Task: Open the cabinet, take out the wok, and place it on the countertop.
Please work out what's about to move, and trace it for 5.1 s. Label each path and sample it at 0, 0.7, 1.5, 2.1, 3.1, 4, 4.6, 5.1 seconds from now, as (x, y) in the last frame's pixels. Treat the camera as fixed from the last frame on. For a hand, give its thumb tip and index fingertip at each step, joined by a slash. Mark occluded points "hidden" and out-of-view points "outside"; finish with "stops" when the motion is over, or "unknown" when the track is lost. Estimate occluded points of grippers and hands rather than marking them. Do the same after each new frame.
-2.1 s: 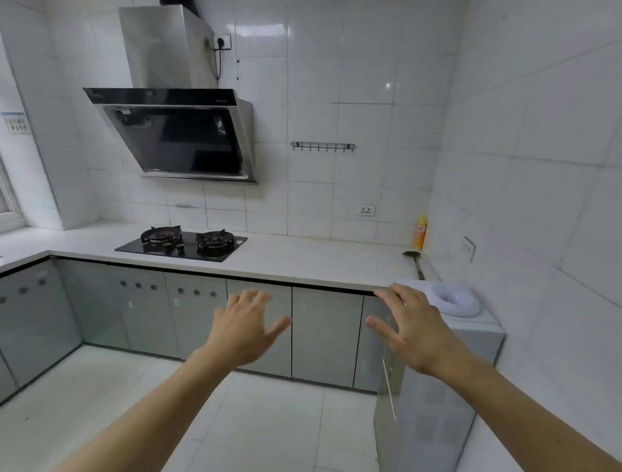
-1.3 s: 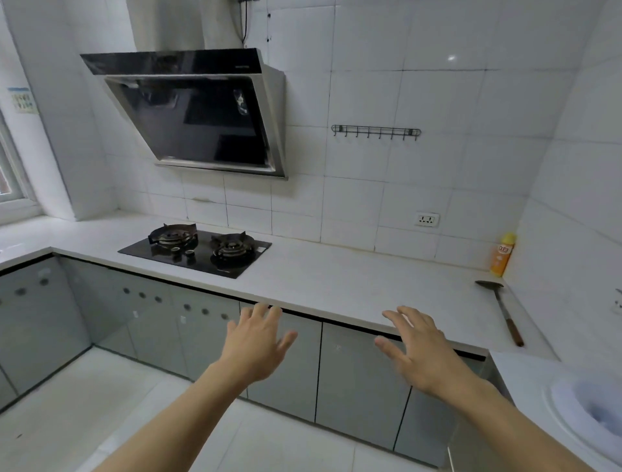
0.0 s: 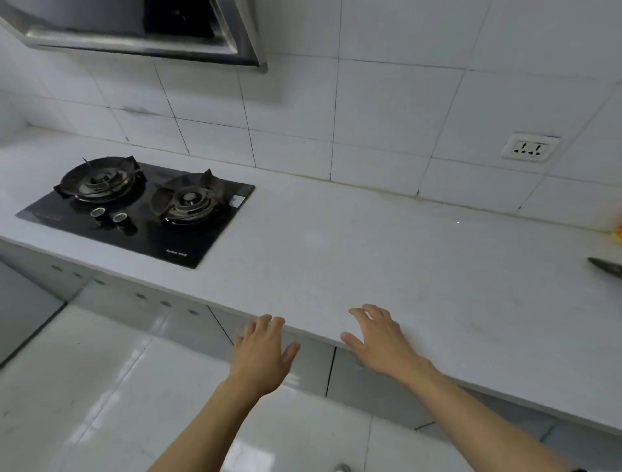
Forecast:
grey cabinet door with black trim: (287, 355) (287, 355) (270, 355) (271, 360) (240, 353) (207, 381) (200, 376) (200, 376)
left hand: (297, 339)/(283, 319) (268, 325)/(284, 337) (282, 328)/(308, 334) (298, 359)/(296, 365) (234, 431)/(222, 382) (130, 431)/(138, 385) (178, 401)/(169, 363) (260, 359)/(255, 328)
right hand: (345, 331)/(352, 308) (337, 341)/(345, 311) (351, 370)/(355, 338) (340, 341)/(348, 315) (288, 367)/(300, 325) (266, 362)/(278, 322) (274, 360)/(286, 322) (330, 368)/(347, 334)

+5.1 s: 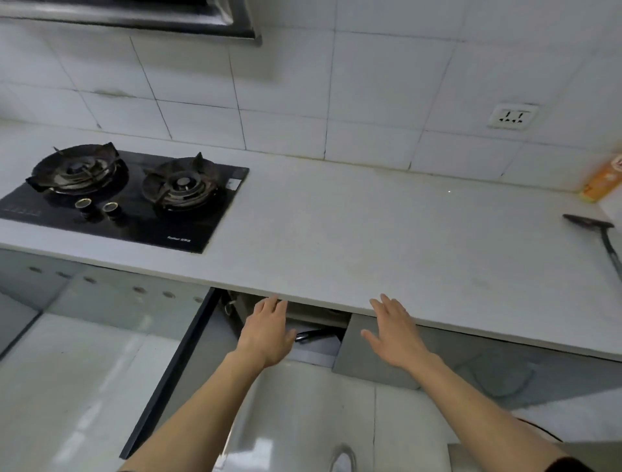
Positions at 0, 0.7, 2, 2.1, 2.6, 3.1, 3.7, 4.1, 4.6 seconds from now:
grey cabinet door with black trim: (389, 358) (389, 358) (402, 363) (403, 365) (416, 371) (420, 399) (439, 422) (467, 440) (468, 440)
left hand: (296, 325)/(285, 299) (335, 306)/(336, 285) (315, 314)/(332, 294) (315, 314)/(332, 294) (318, 316)/(328, 299) (329, 323)/(330, 301) (388, 344)/(396, 321) (395, 349)/(401, 319) (398, 346)/(401, 317)
right hand: (363, 326)/(374, 295) (389, 326)/(406, 304) (400, 315)/(376, 318) (398, 321)/(374, 320) (371, 345)/(371, 351) (387, 404)/(397, 403) outside/(485, 445) outside outside

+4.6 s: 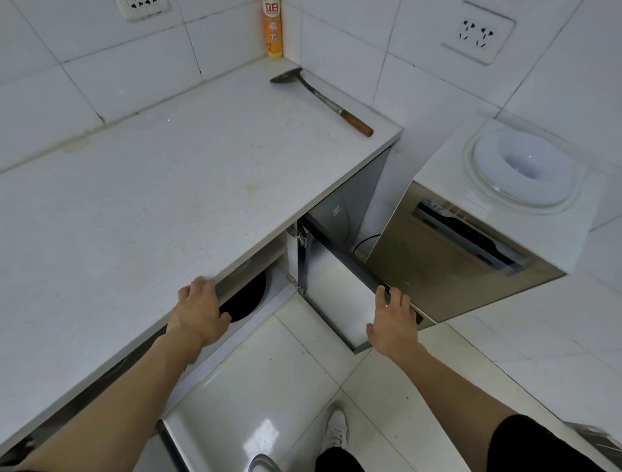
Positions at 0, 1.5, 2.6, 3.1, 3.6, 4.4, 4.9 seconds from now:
grey cabinet door with black trim: (345, 290) (341, 268) stops
black wok with long handle: (243, 298) (243, 298) (243, 298) (243, 298) (235, 302) (236, 310) (236, 316)
left hand: (228, 310)/(211, 282) (190, 397)/(163, 382) (216, 352)/(204, 345) (212, 346)/(197, 336) (205, 353)/(202, 346) (212, 375)/(213, 356) (210, 385)/(211, 366)
right hand: (367, 322)/(382, 285) (275, 331)/(271, 306) (248, 323)/(243, 311) (251, 322)/(247, 310) (255, 321)/(252, 315) (278, 327)/(267, 327) (273, 327)/(264, 331)

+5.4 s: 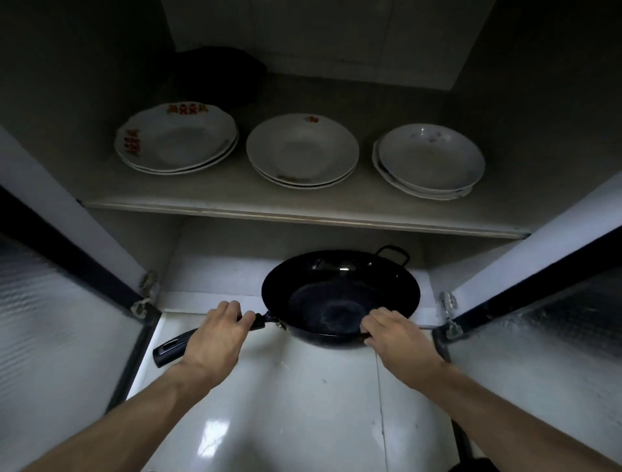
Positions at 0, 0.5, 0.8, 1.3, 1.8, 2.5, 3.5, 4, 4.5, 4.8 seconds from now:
black wok with long handle: (341, 295) (400, 399) hidden hidden hidden hidden hidden outside outside outside
left hand: (214, 355)/(241, 332) outside unknown
right hand: (367, 351)/(367, 341) outside unknown

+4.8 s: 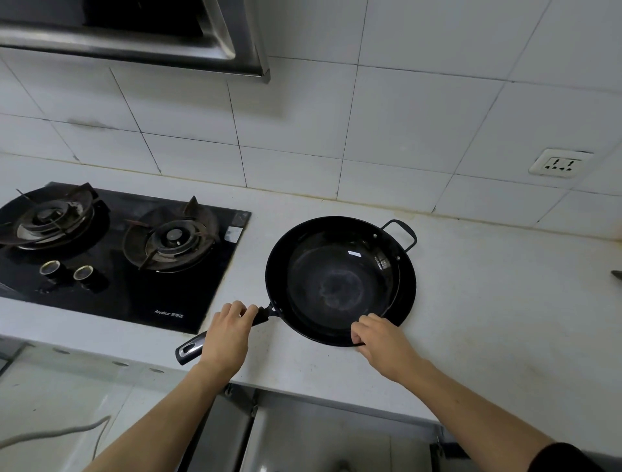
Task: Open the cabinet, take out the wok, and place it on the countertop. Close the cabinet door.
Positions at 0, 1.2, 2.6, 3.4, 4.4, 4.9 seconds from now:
grey cabinet door with black trim: (219, 433) (219, 433) outside (280, 435) (297, 406) (289, 404)
left hand: (230, 341)/(250, 318) (224, 464)/(211, 448) outside outside (302, 398)/(330, 404) (306, 390)/(324, 402)
right hand: (355, 343)/(356, 342) (338, 421)/(334, 388) outside outside/(402, 426) (406, 469)/(418, 407) (408, 467)/(419, 405)

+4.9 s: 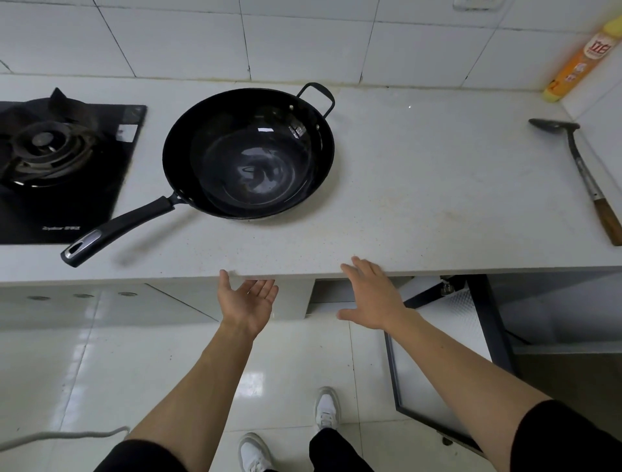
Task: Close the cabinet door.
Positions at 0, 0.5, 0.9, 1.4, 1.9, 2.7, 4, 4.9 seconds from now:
grey cabinet door with black trim: (450, 358) (450, 358) (450, 358) (496, 400) (501, 394) (424, 352) (377, 295) (370, 296)
left hand: (229, 269)/(257, 281) (285, 281)/(279, 277) (349, 335)/(329, 326) (428, 354)/(410, 315) (436, 353)/(415, 317) (347, 318)/(332, 294) (291, 287)/(283, 260) (291, 285)/(282, 259)
right hand: (335, 311)/(344, 261) (364, 334)/(383, 285) (476, 422)/(513, 375) (531, 434)/(558, 402) (554, 430)/(539, 444) (460, 369)/(422, 397) (395, 270)/(354, 283) (385, 255)/(355, 281)

